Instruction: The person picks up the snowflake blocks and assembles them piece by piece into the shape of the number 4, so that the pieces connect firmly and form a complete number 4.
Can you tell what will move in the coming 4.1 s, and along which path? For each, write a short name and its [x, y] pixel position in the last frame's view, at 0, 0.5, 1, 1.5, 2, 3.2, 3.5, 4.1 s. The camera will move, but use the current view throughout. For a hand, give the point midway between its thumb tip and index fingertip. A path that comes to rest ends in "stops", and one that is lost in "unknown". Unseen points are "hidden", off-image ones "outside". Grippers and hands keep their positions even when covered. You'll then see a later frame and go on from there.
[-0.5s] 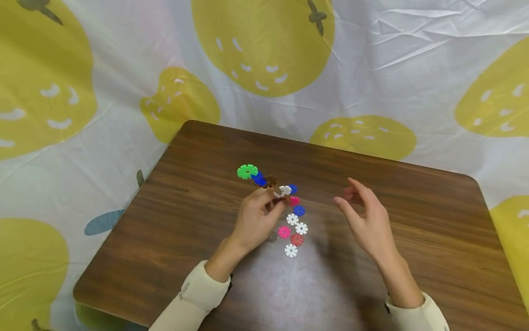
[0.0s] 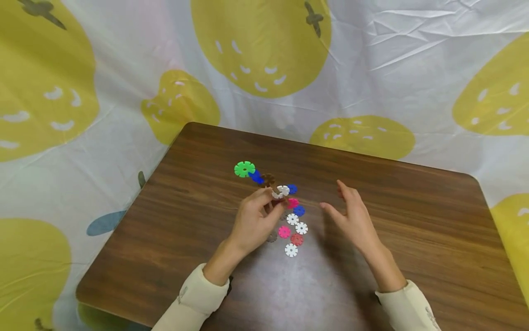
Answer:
multicolored snowflake block assembly: [281, 191] [280, 190] [277, 190] [278, 191] [278, 190] [288, 188] [295, 190] [303, 189]
blue snowflake block: [293, 188] [293, 188] [293, 188] [295, 193] [300, 191] [317, 183] [316, 188] [319, 192]
left hand: [287, 202] [285, 201] [282, 201] [284, 200] [286, 200] [294, 198] [299, 198] [306, 197]
right hand: [329, 191] [312, 190] [296, 188] [298, 191] [303, 191] [320, 182] [318, 186] [320, 190]

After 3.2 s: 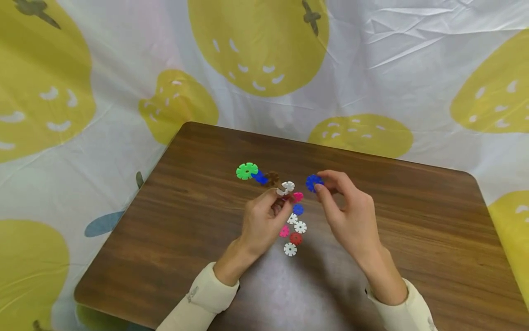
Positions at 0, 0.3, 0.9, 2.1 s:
multicolored snowflake block assembly: [286, 188] [293, 189] [301, 189] [297, 184]
left hand: [292, 197] [297, 198] [304, 196] [300, 195]
right hand: [318, 181] [316, 186] [318, 190] [330, 192]

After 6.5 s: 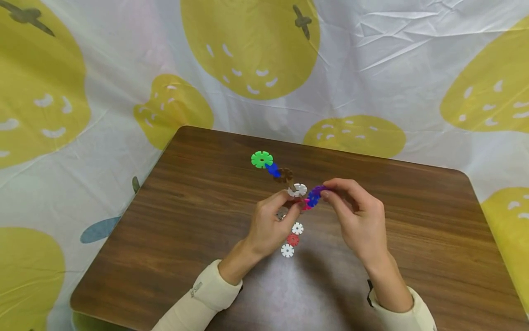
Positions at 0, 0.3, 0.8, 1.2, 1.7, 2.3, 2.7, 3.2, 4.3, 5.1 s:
purple snowflake block: [318, 191] [317, 190] [318, 189] [318, 188] [318, 188] [319, 189] [319, 187] [329, 185] [319, 189] [317, 186]
right hand: [323, 190] [321, 189] [323, 186] [323, 189] [325, 188] [327, 188] [326, 185] [334, 182] [325, 184] [337, 180]

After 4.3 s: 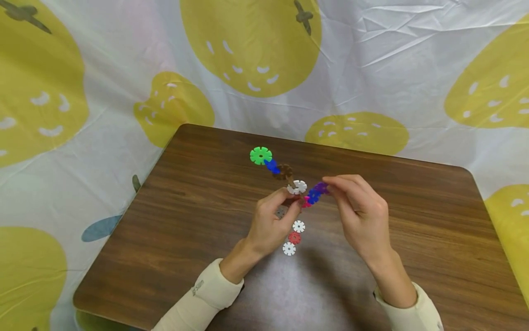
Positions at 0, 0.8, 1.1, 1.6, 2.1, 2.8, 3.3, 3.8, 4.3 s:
blue snowflake block: hidden [299, 211] [299, 211] [299, 211] [299, 211] [317, 196] [331, 185] [349, 179] [351, 178]
right hand: [326, 183] [338, 179] [340, 186] [314, 200] [299, 205] [309, 198] [330, 183] [348, 175] [351, 173]

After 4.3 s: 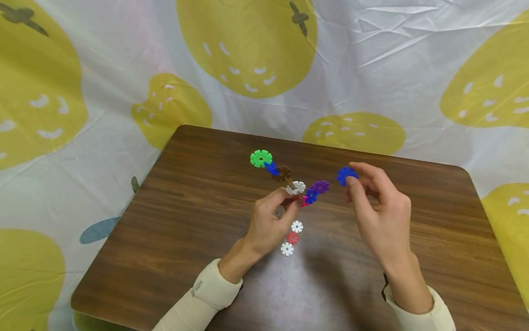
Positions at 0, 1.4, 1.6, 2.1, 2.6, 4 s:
purple snowflake block: [320, 188] [320, 190] [320, 189] [320, 187] [318, 188] [306, 188]
blue snowflake block: [346, 177] [327, 181] [328, 180] [327, 179] [327, 178] [321, 180]
left hand: [300, 198] [300, 200] [300, 199] [302, 196] [302, 190] [308, 189]
right hand: [347, 172] [328, 178] [328, 178] [328, 176] [327, 176] [319, 179]

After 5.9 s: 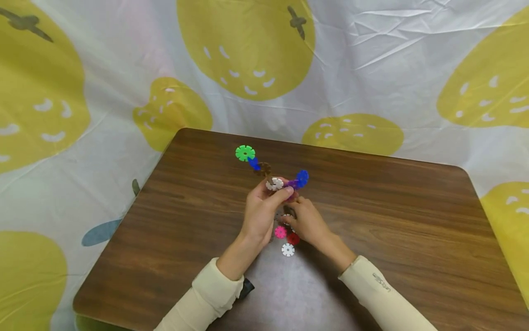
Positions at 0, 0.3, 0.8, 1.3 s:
brown snowflake block: [279, 215] [286, 209] [298, 198] [310, 187]
right hand: [283, 209] [277, 209] [290, 195] [311, 186]

